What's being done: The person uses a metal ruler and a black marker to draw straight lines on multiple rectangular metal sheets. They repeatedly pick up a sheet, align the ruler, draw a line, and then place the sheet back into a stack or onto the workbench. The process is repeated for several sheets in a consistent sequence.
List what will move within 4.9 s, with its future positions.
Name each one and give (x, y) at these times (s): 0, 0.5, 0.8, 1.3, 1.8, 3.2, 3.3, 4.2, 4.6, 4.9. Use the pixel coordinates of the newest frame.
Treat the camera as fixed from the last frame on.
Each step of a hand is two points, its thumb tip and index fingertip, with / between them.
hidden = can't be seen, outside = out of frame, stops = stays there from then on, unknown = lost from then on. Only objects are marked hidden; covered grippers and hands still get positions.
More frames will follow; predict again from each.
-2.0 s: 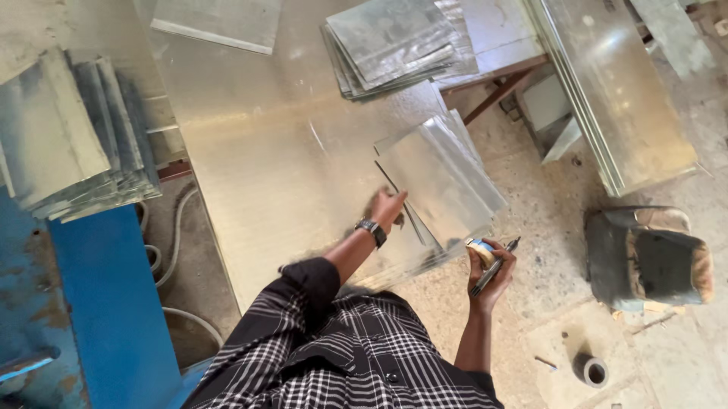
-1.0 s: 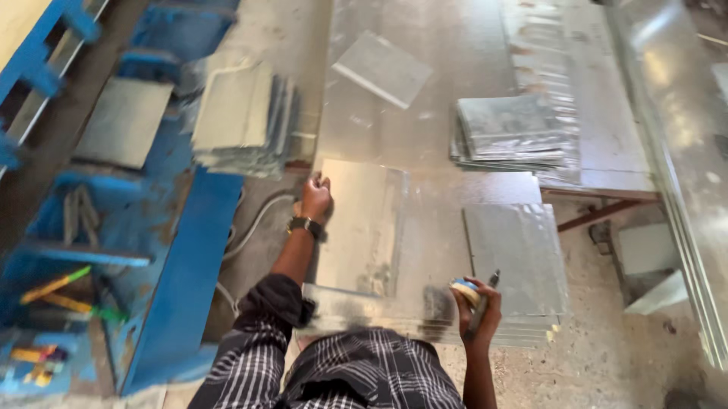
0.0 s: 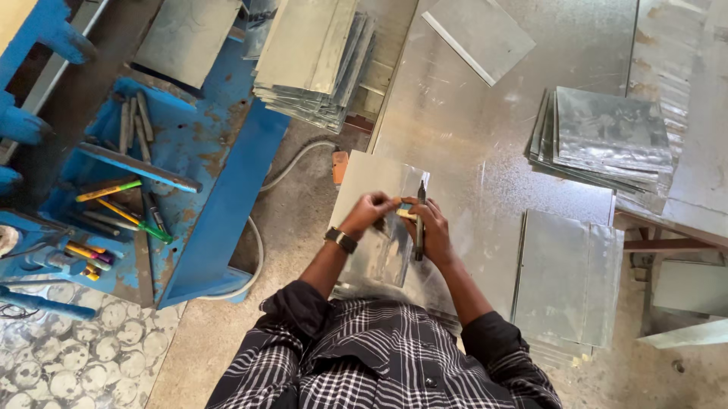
rectangular metal sheet with folded edge: (375, 193) (375, 193) (375, 193) (375, 200) (365, 215) (370, 223) stops
blue tape measure: (406, 209) (404, 181) (402, 180) (422, 187) (389, 178) (405, 186) (401, 181) (400, 187) stops
black marker: (420, 220) (442, 204) (441, 201) (439, 201) (398, 188) (444, 210) stops
left hand: (394, 199)/(389, 207) (351, 156)/(341, 161) (351, 160)/(332, 154) (431, 214)/(426, 192) (397, 211)/(389, 180) (422, 207)/(401, 175) (422, 211)/(408, 179) (425, 228)/(419, 187) stops
right hand: (404, 218)/(413, 211) (442, 200)/(433, 193) (443, 198)/(433, 192) (442, 200)/(432, 191) (397, 190)/(390, 178) (446, 207)/(435, 196) stops

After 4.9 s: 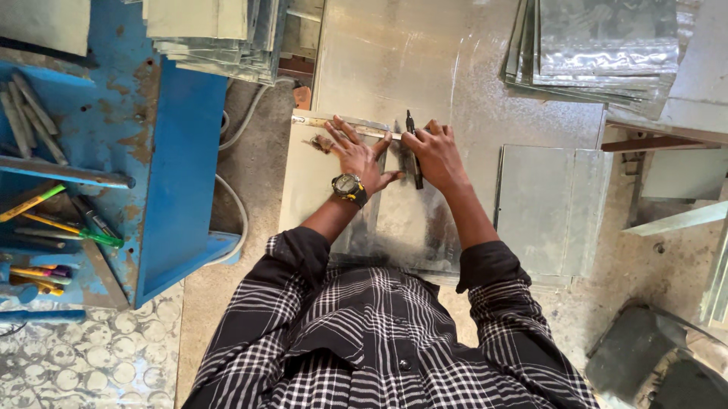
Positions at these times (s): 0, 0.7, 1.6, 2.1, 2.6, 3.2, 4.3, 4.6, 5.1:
rectangular metal sheet with folded edge: (328, 182) (328, 182) (328, 182) (328, 182) (328, 182) (339, 175) (349, 139) stops
blue tape measure: (366, 131) (367, 130) (367, 134) (368, 133) (366, 132) (365, 166) (359, 212) stops
black marker: (414, 150) (417, 151) (418, 161) (418, 159) (416, 158) (415, 194) (411, 234) stops
left hand: (400, 177)/(391, 128) (398, 182)/(390, 132) (360, 144)/(329, 120) (355, 143)/(317, 117) (354, 142)/(316, 116) (339, 183)/(312, 153) (298, 195)/(293, 197) (299, 193)/(293, 197) (300, 195)/(297, 193)
right hand: (416, 148)/(407, 140) (418, 148)/(410, 141) (418, 156)/(405, 151) (418, 153)/(403, 140) (414, 152)/(401, 140) (420, 189)/(402, 178) (411, 230)/(396, 218) stops

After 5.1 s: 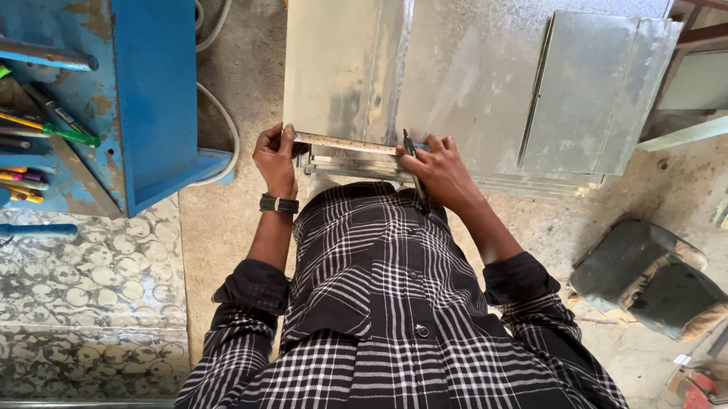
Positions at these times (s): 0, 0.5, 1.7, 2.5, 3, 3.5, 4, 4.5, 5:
rectangular metal sheet with folded edge: (345, 59) (345, 59) (326, 156) (323, 133) (338, 72) stops
blue tape measure: (355, 145) (357, 145) (359, 78) (367, 44) stops
black marker: (415, 170) (409, 167) (418, 109) (428, 79) (431, 67) (428, 71) stops
left hand: (289, 128)/(284, 125) (311, 129)/(299, 132) (345, 122)/(317, 96) (359, 59)/(329, 25) (346, 50)/(316, 27) (342, 50)/(316, 33) (341, 46)/(316, 29) stops
right hand: (416, 164)/(398, 149) (414, 161)/(395, 148) (422, 106)/(403, 91) (427, 71)/(413, 55) (434, 63)/(414, 46) (433, 62)/(413, 48) (424, 65)/(414, 54) stops

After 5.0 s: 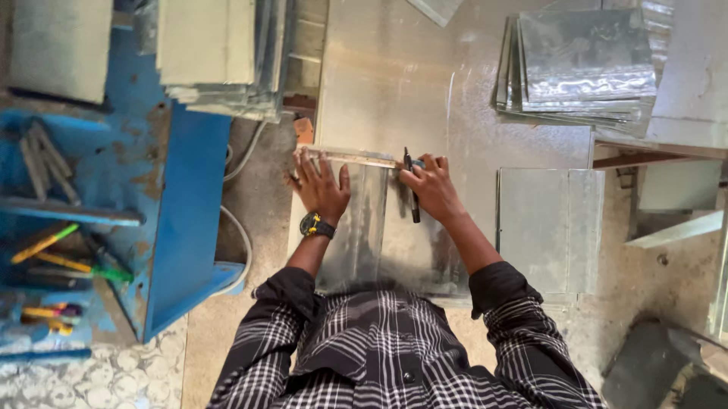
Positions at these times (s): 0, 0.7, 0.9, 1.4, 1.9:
blue tape measure: (364, 159) (349, 241) (350, 236) (346, 239) (345, 240)
black marker: (412, 185) (401, 257) (402, 261) stops
left hand: (342, 166)/(322, 150) (288, 243)/(278, 234) (290, 231)/(294, 225) (286, 226)/(283, 224) (287, 228)/(280, 229)
right hand: (411, 178)/(400, 170) (403, 260)/(390, 250) stops

